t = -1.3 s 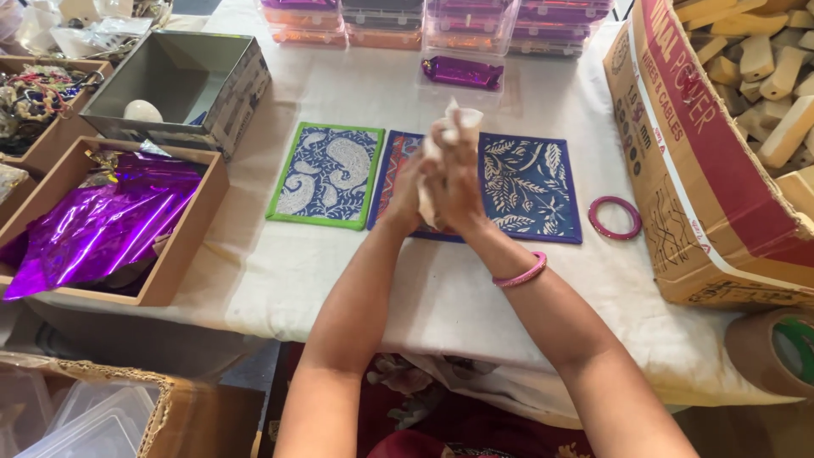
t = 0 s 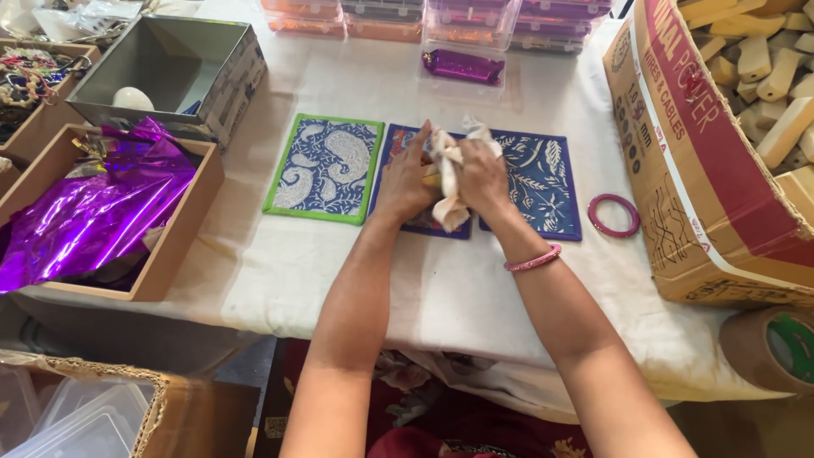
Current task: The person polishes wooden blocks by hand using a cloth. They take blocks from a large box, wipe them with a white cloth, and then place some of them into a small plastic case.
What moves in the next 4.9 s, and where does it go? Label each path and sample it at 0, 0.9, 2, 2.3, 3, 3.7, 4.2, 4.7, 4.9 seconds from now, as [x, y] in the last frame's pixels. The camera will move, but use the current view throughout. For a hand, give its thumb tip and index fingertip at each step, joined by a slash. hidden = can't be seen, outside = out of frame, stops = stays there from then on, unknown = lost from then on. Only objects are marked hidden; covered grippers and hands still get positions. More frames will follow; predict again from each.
white cloth: [454, 172] [446, 190] [455, 143] [468, 145] [463, 159] [460, 152] [443, 161] [452, 146] [470, 142]
pale wooden block: [431, 179] [425, 149] hidden hidden [448, 145] [453, 147] [410, 136] hidden hidden
left hand: [445, 185]/[424, 119] [442, 155]/[422, 120] [453, 166]/[447, 130] [454, 172]/[459, 135] [440, 151]/[442, 127] [448, 154]/[456, 137] [408, 133]/[388, 109] [440, 179]/[428, 144] [438, 185]/[435, 126]
right hand: [450, 163]/[455, 147] [454, 157]/[454, 135] [450, 154]/[448, 129] [469, 140]/[473, 122] [466, 140]/[486, 136] [479, 136]/[479, 120] [440, 158]/[447, 146] [432, 173]/[438, 158] [442, 164]/[451, 144]

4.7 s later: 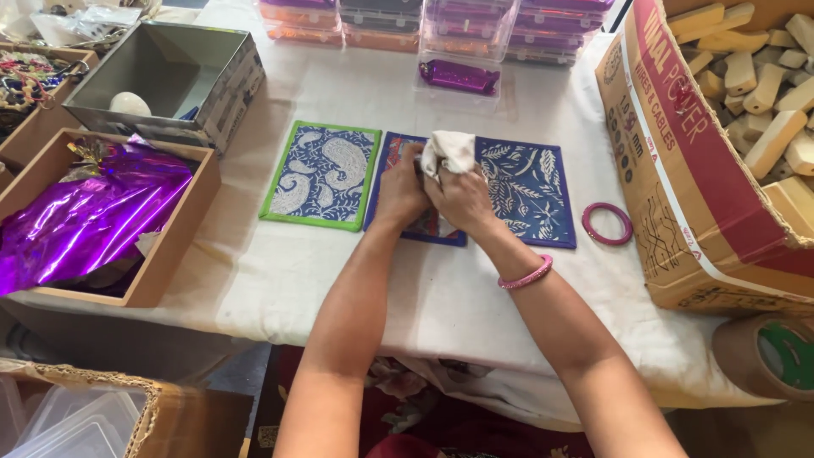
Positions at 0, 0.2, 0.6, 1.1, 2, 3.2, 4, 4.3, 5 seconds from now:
white cloth: [449, 151] [466, 148] [473, 161] [480, 162] [439, 155] [462, 146] [451, 154] [465, 165] [475, 182]
pale wooden block: hidden hidden hidden [458, 163] hidden [447, 172] [428, 145] [444, 156] [430, 170]
left hand: [436, 184]/[426, 149] [434, 189]/[432, 131] [444, 183]/[444, 146] [442, 152]/[460, 149] [431, 153]/[447, 147] [464, 178]/[450, 137] [443, 162]/[426, 131] [455, 173]/[445, 133] [443, 179]/[423, 139]
right hand: [428, 178]/[435, 162] [438, 169]/[448, 149] [473, 145]/[479, 137] [485, 135]/[484, 122] [433, 140]/[438, 134] [458, 153]/[454, 137] [449, 157]/[451, 143] [477, 145]/[472, 129] [471, 166]/[484, 133]

